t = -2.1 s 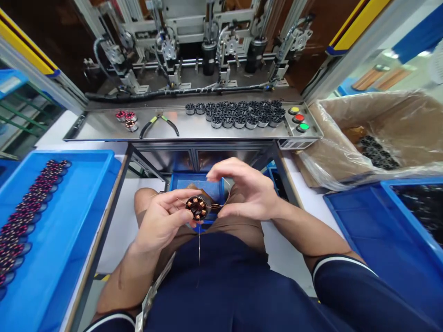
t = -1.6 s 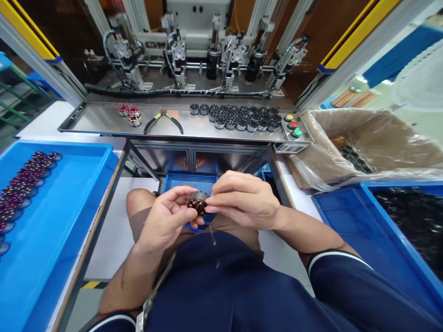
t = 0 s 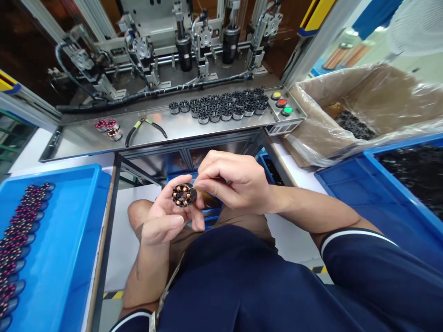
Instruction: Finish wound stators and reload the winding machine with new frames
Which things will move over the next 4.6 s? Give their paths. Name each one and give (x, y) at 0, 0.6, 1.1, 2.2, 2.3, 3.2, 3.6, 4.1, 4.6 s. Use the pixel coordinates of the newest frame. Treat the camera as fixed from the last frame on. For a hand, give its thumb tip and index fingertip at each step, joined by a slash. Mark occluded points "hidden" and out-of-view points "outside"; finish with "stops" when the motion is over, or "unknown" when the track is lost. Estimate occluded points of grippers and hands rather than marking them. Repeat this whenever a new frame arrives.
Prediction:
copper-wound stator: (183, 195) (189, 192) (180, 186) (189, 192) (187, 190) (186, 194) (178, 201) (156, 205) (125, 212)
left hand: (182, 215)/(189, 181) (195, 204)/(188, 178) (182, 198)/(175, 184) (196, 200)/(185, 178) (196, 200)/(183, 178) (190, 200)/(188, 183) (185, 209)/(180, 193) (166, 210)/(153, 194) (125, 213)/(123, 203)
right hand: (195, 183)/(199, 190) (191, 179)/(198, 187) (187, 197)/(196, 206) (196, 206)/(191, 188) (194, 203)/(194, 192) (205, 200)/(202, 179) (186, 206)/(191, 196) (159, 167)/(172, 169) (137, 127)/(139, 128)

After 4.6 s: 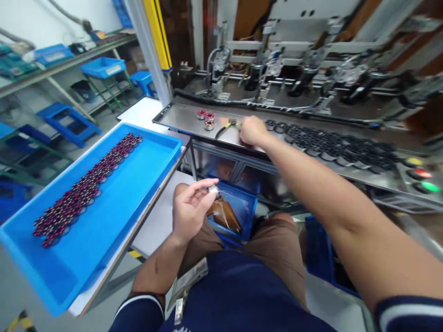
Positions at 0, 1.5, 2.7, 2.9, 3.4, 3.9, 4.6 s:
copper-wound stator: (214, 192) (255, 194) (258, 200) (258, 203) (255, 205) (248, 201) (240, 203)
green and black cutting pliers: (232, 125) (279, 226) (275, 226) (276, 228) (276, 220) (291, 234) (280, 234)
left hand: (216, 193)/(213, 184) (262, 201)/(257, 183) (257, 204)/(261, 194) (257, 207)/(261, 196) (255, 212)/(259, 201) (245, 207)/(258, 194) (237, 211)/(234, 192)
right hand: (230, 126)/(232, 127) (276, 243)/(268, 209) (274, 242)/(266, 210) (274, 244)/(266, 209) (273, 236)/(265, 204) (290, 258)/(274, 215) (284, 267)/(262, 217)

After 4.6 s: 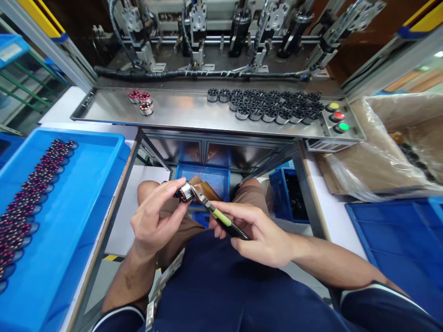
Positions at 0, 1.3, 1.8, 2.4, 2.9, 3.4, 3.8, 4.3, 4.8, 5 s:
copper-wound stator: (186, 192) (156, 198) (164, 190) (35, 217) hidden hidden hidden hidden hidden hidden
copper-wound stator: (146, 107) (146, 107) (146, 107) (146, 107) (146, 107) (146, 107) (145, 104) (118, 161) (150, 200) (156, 195)
green and black cutting pliers: (220, 215) (234, 209) (222, 200) (180, 102) stops
left hand: (187, 200)/(173, 184) (150, 205)/(150, 167) (158, 207)/(152, 173) (47, 202)/(36, 202) (66, 199)/(56, 195) (129, 105)/(125, 100) (149, 107)/(135, 89) (125, 169)/(71, 148) (162, 208)/(114, 185) (173, 207)/(111, 180)
right hand: (231, 243)/(203, 202) (237, 228)/(223, 200) (223, 213)/(209, 191) (175, 111)/(178, 99) (176, 110)/(180, 104) (177, 107)/(180, 102) (174, 109)/(176, 102) (144, 142)/(141, 138) (159, 206)/(188, 207) (194, 222)/(196, 213)

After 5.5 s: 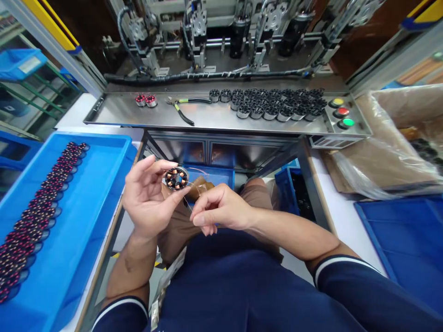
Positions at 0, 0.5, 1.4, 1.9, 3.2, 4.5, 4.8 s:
copper-wound stator: (176, 179) (190, 188) (193, 184) (196, 186) (196, 192) (189, 191) (188, 193)
left hand: (192, 189)/(155, 156) (206, 201)/(174, 158) (202, 196)/(181, 161) (208, 194)/(194, 170) (205, 195)/(196, 179) (199, 201)/(191, 175) (199, 196)/(187, 175)
right hand: (195, 218)/(196, 216) (197, 191)/(207, 196) (205, 180)/(212, 185) (211, 186)/(216, 192) (208, 173)/(212, 181) (203, 193)/(203, 192) (205, 197)/(207, 204)

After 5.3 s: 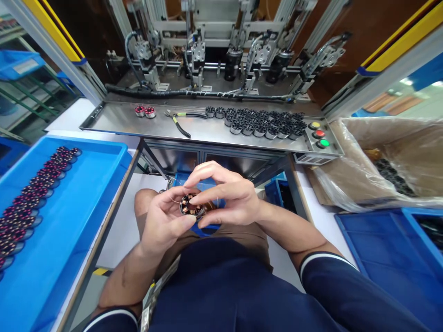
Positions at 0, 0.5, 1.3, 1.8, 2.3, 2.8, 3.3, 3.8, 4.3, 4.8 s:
copper-wound stator: (192, 206) (193, 203) (191, 197) (189, 192) (190, 200) stops
left hand: (194, 217)/(193, 191) (201, 214)/(197, 188) (197, 222)/(196, 188) (176, 211)/(183, 188) (187, 208)/(197, 196) (204, 215)/(182, 190) (202, 211)/(186, 186) (199, 210)/(189, 192) (178, 219)/(186, 190) (189, 207)/(193, 192)
right hand: (196, 225)/(192, 208) (203, 215)/(201, 218) (205, 196)/(202, 201) (200, 185)/(201, 193) (198, 199)/(200, 203) (199, 188)/(204, 201) (195, 187)/(200, 198) (196, 188)/(199, 197) (199, 202)/(200, 205) (206, 214)/(213, 185)

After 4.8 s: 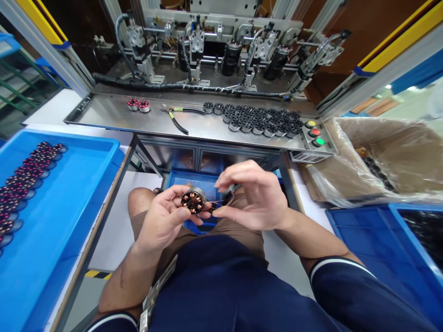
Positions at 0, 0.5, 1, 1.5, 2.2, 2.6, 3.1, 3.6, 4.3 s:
copper-wound stator: (192, 202) (191, 198) (191, 213) (188, 207) (204, 205) (210, 196) (197, 182) (197, 191) (200, 191)
left hand: (190, 209)/(194, 192) (193, 209)/(189, 191) (174, 203)/(206, 223) (170, 183)/(208, 207) (195, 191)/(212, 213) (204, 210)/(197, 178) (198, 195)/(189, 176) (199, 210)/(192, 191) (204, 202)/(197, 176)
right hand: (209, 217)/(218, 186) (204, 204)/(199, 205) (200, 204)/(196, 213) (199, 203)/(202, 207) (217, 194)/(219, 203) (224, 180)/(222, 191) (206, 190)/(210, 205) (216, 187)/(193, 198) (209, 213)/(210, 195)

